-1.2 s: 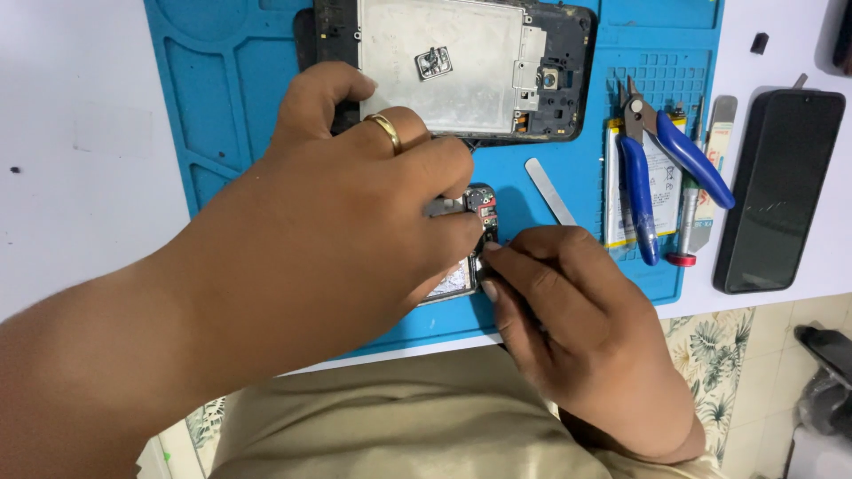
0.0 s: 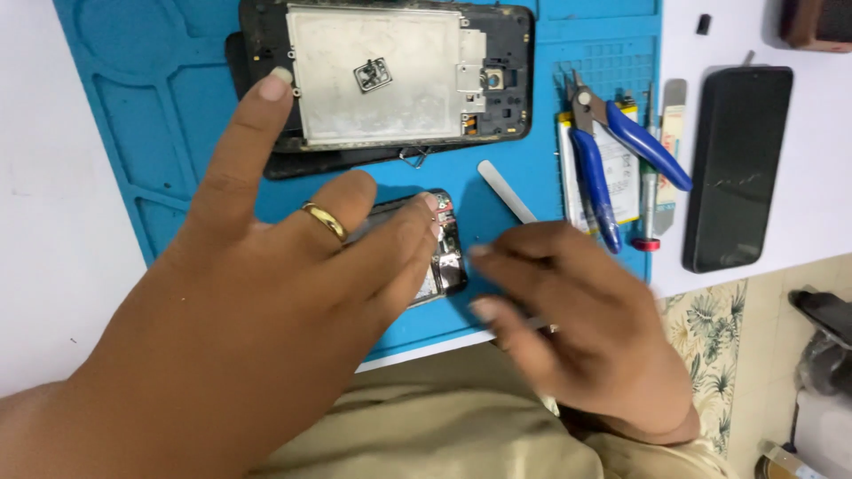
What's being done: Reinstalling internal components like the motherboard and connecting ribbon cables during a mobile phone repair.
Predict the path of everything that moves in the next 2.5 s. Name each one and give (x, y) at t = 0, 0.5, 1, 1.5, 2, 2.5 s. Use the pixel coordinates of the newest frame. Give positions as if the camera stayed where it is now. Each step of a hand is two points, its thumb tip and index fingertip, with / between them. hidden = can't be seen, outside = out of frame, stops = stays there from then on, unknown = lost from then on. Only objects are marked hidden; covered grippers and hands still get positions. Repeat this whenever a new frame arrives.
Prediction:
silver metal tweezers: (519, 206) (533, 229) (533, 215) stops
left hand: (388, 269)/(421, 218) (383, 251)/(413, 224) (412, 283)/(434, 231) (388, 259)/(427, 252) (393, 267)/(443, 248) (402, 334)/(433, 234)
right hand: (494, 299)/(483, 256) (547, 247)/(554, 225) (512, 281)/(521, 241) (474, 285)/(465, 246) (484, 285)/(465, 243) (690, 189)/(695, 162)

